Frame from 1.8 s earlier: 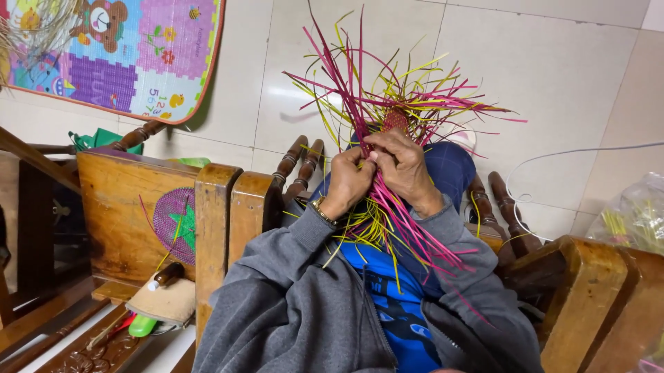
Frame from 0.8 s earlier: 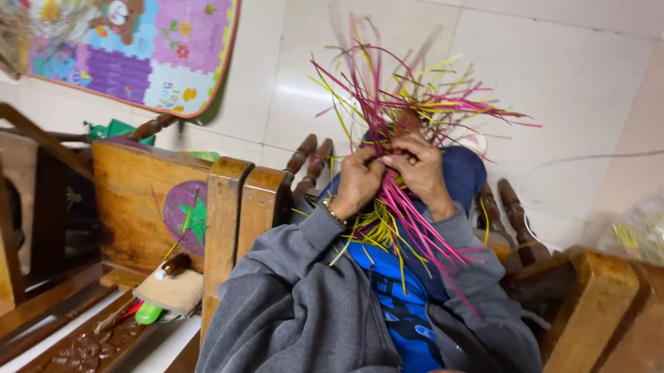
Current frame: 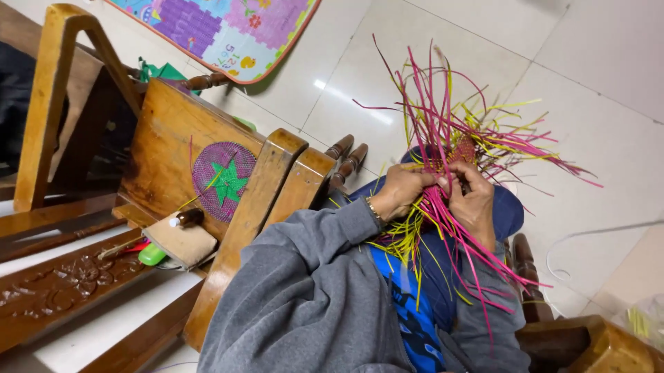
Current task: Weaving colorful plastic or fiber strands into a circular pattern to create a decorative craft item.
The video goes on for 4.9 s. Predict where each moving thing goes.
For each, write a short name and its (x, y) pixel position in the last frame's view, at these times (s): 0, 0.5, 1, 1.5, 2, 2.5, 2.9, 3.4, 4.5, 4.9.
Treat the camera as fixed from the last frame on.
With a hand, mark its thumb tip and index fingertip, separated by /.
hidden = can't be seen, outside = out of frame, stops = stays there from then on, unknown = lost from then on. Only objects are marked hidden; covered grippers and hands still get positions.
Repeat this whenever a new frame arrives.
left hand: (441, 175)/(435, 171) (436, 177)/(435, 173) (437, 170)/(446, 163) (425, 172)/(423, 177) (421, 171)/(427, 175) (432, 174)/(438, 177) (429, 172)/(433, 178) stops
right hand: (442, 175)/(445, 168) (438, 176)/(442, 168) (441, 174)/(441, 171) (432, 188)/(434, 177) (431, 172)/(429, 168) (439, 174)/(438, 170) (437, 171)/(437, 167) (443, 167)/(441, 167) (444, 169)/(447, 164) (446, 161)/(446, 167)

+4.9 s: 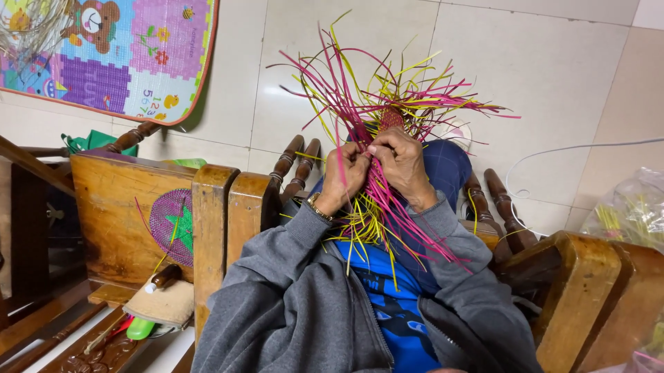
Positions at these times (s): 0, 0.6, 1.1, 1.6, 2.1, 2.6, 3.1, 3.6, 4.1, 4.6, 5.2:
right hand: (369, 144)/(372, 149) (473, 103)/(501, 91) (387, 149)/(385, 135) (383, 161)/(378, 166) (380, 151)/(379, 147) (381, 158)/(374, 159) (378, 156)/(374, 146) (364, 175)/(356, 169) (368, 156)/(364, 158) (368, 150)/(365, 146) (378, 145)/(371, 144)

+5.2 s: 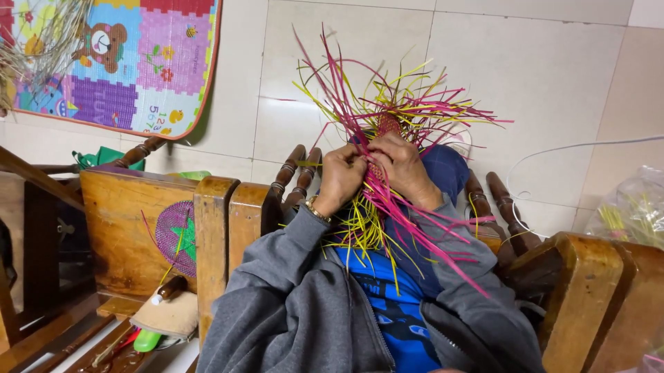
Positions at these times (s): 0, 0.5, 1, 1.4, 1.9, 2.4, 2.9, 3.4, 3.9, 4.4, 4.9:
right hand: (372, 151)/(366, 150) (376, 152)/(367, 154) (375, 154)/(373, 152) (379, 167)/(373, 168) (376, 160)/(368, 150) (334, 204)/(332, 198) (361, 157)/(358, 149) (372, 148)/(369, 144) (376, 149)/(370, 147) (381, 149)/(372, 150) (378, 160)/(377, 159)

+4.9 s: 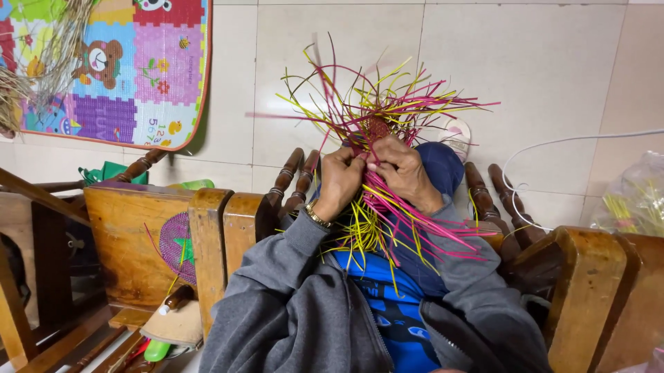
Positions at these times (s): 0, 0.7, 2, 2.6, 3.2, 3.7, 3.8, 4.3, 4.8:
left hand: (361, 158)/(365, 163) (365, 158)/(368, 151) (354, 158)/(361, 161) (358, 162)/(357, 164) (357, 161)/(365, 159) (360, 154)/(363, 154) (358, 153)/(362, 150) (363, 158)/(366, 153) (363, 158)/(368, 152)
right hand: (368, 163)/(367, 162) (371, 160)/(363, 150) (362, 162)/(357, 158) (366, 156)/(352, 152) (363, 161)/(359, 154) (361, 159)/(355, 149) (362, 152)/(359, 146) (365, 151)/(364, 146) (367, 156)/(369, 152)

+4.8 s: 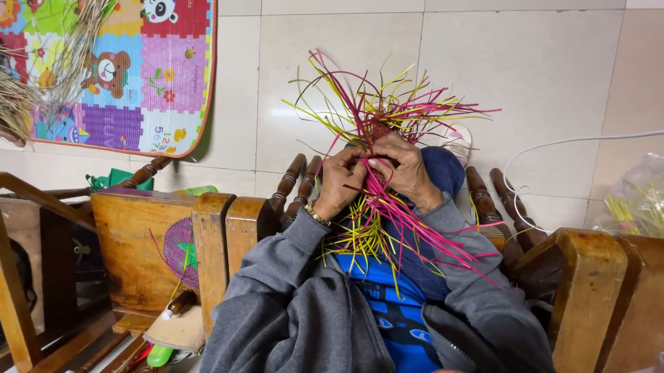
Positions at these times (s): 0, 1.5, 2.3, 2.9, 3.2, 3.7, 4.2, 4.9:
right hand: (368, 159)/(370, 155) (405, 223)/(371, 223) (358, 174)/(360, 170) (377, 164)/(368, 156) (368, 166)/(361, 164) (373, 165)/(359, 161) (367, 154)/(366, 150) (370, 153)/(369, 148)

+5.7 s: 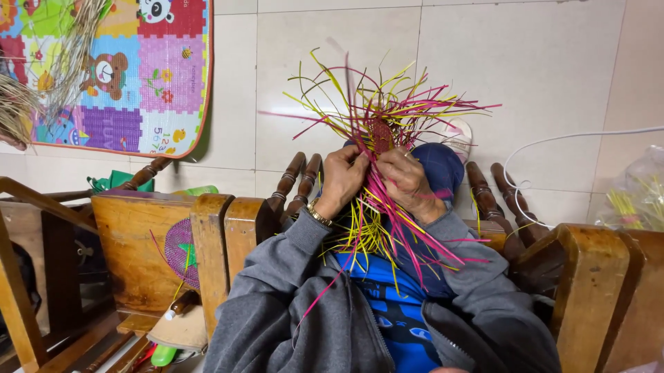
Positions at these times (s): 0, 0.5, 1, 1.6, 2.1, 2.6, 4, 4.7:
right hand: (375, 165)/(373, 169) (375, 154)/(362, 156) (371, 152)/(375, 147) (379, 156)/(374, 152) (377, 149)/(372, 147) (306, 193)/(298, 193) (372, 153)/(369, 154) (380, 149)/(372, 147)

